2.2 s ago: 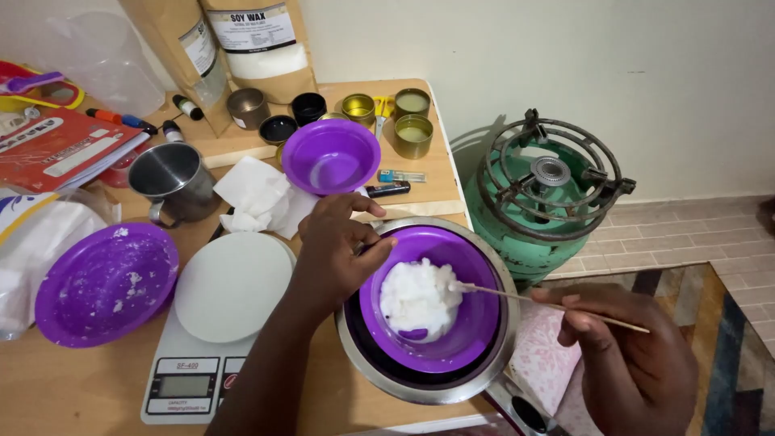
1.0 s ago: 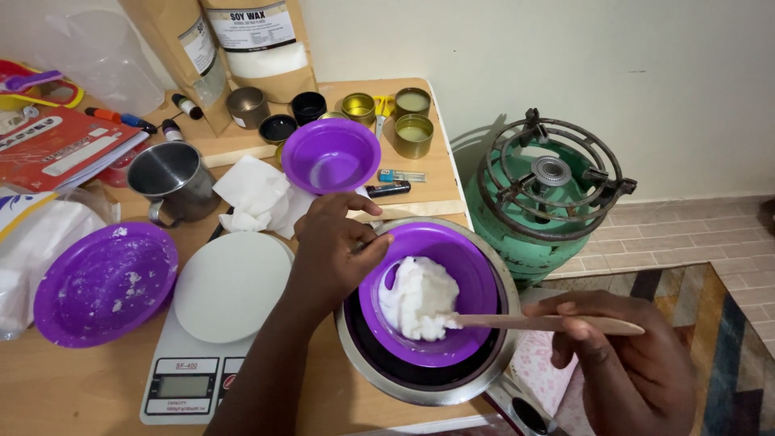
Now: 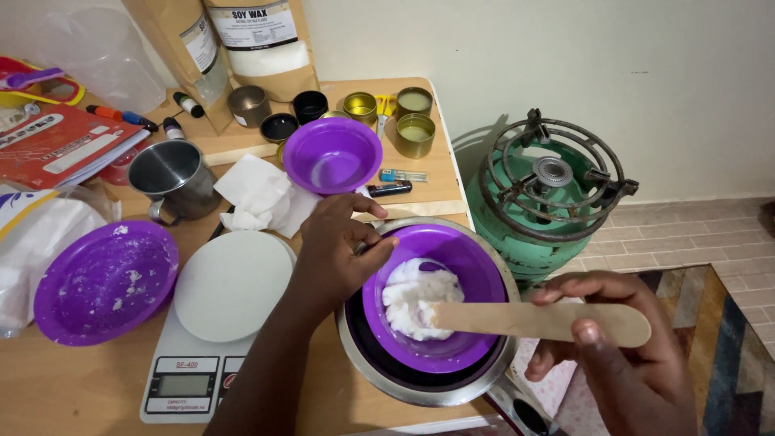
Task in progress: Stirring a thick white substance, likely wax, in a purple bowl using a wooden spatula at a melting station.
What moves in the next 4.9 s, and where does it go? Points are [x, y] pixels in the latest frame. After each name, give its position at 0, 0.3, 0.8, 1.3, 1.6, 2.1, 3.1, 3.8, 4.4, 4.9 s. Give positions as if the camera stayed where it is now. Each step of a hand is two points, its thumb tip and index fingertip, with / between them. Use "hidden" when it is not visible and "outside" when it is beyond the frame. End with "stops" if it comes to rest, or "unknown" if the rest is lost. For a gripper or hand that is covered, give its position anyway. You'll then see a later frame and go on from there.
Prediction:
wooden spatula: [539, 321] [518, 331] [497, 314] [532, 307] [545, 322] [536, 324] [554, 286] [524, 339] [509, 318] [537, 314]
right hand: [583, 325]/[567, 296] [536, 345]/[550, 334] [520, 337]/[497, 316] [561, 322]/[536, 311] [578, 332]/[553, 312] [544, 335]/[517, 320] [603, 284]/[580, 273] [563, 348]/[540, 329] [544, 339]/[517, 325] [563, 324]/[541, 310]

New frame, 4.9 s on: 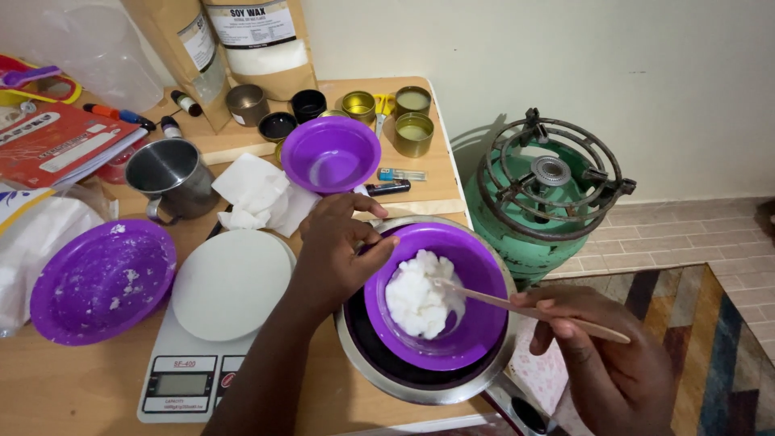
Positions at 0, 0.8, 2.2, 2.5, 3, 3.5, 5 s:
wooden spatula: [535, 312] [547, 324] [539, 318] [557, 313] [523, 332] [508, 315] [549, 324]
right hand: [561, 323]/[540, 308] [584, 328]/[565, 311] [553, 329]/[529, 316] [583, 325]/[562, 305] [557, 344]/[531, 326] [544, 329]/[520, 313] [578, 330]/[560, 311]

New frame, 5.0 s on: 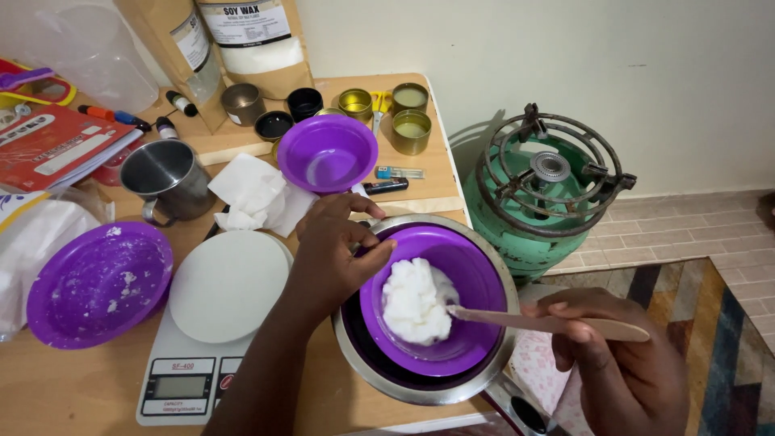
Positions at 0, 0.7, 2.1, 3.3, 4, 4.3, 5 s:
wooden spatula: [547, 323] [507, 329] [514, 322] [490, 315] [498, 288] [539, 273] [484, 290]
right hand: [576, 330]/[558, 310] [543, 339]/[520, 321] [551, 341]/[524, 320] [513, 337]/[507, 316] [529, 300]/[524, 290] [597, 282]/[585, 275] [494, 314]/[486, 266]

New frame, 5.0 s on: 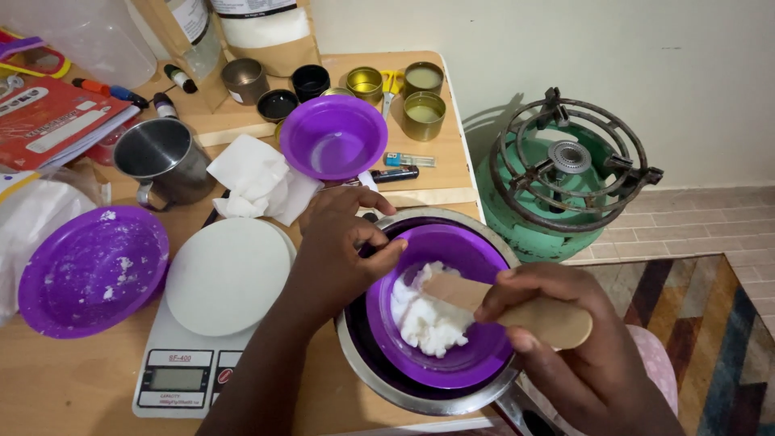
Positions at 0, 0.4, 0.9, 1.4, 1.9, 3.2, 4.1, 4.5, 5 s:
wooden spatula: [505, 305] [498, 318] [516, 290] [570, 285] [531, 314] [580, 318] [560, 283] [573, 284] [575, 289]
right hand: [515, 333]/[508, 278] [509, 349]/[498, 300] [551, 305]/[543, 294] [659, 296]/[630, 282] [576, 328]/[560, 298] [608, 318]/[610, 315] [605, 256]/[589, 246] [634, 257]/[619, 245] [639, 265]/[625, 251]

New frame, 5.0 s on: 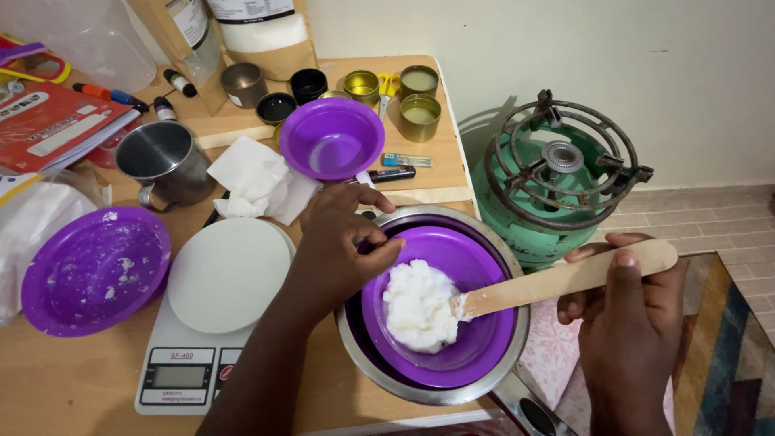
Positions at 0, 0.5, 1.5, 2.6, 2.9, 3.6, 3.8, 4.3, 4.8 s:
wooden spatula: [567, 279] [587, 288] [576, 282] [565, 301] [572, 299] [520, 316] [546, 304] [553, 317] [538, 315]
right hand: [627, 254]/[613, 241] [648, 272]/[646, 259] [637, 266]/[630, 251] [629, 276]/[612, 259] [638, 278]/[626, 256] [572, 340]/[525, 327] [600, 323]/[561, 307] [602, 317]/[577, 306] [581, 318]/[552, 311]

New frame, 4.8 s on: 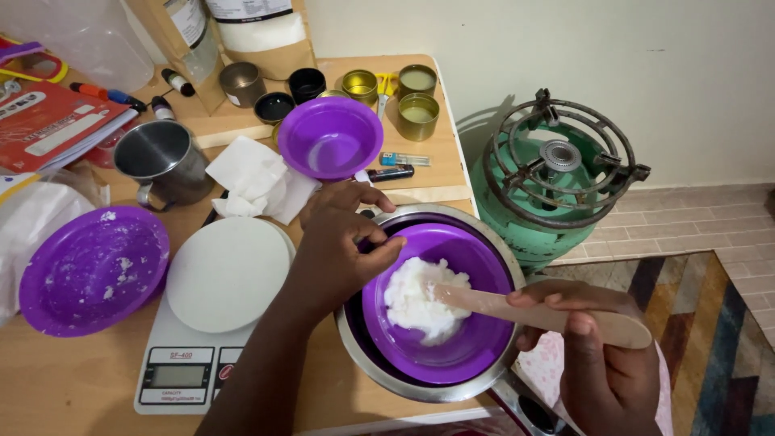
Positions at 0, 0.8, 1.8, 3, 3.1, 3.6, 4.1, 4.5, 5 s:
wooden spatula: [539, 312] [538, 314] [574, 303] [549, 246] [552, 241] [545, 234] [581, 278] [555, 270] [529, 292]
right hand: [582, 315]/[552, 308] [574, 323]/[548, 312] [619, 320]/[583, 300] [608, 235]/[575, 234] [607, 225]/[576, 228] [609, 205]/[581, 214] [626, 274]/[593, 274] [606, 270]/[571, 264] [585, 296]/[547, 287]

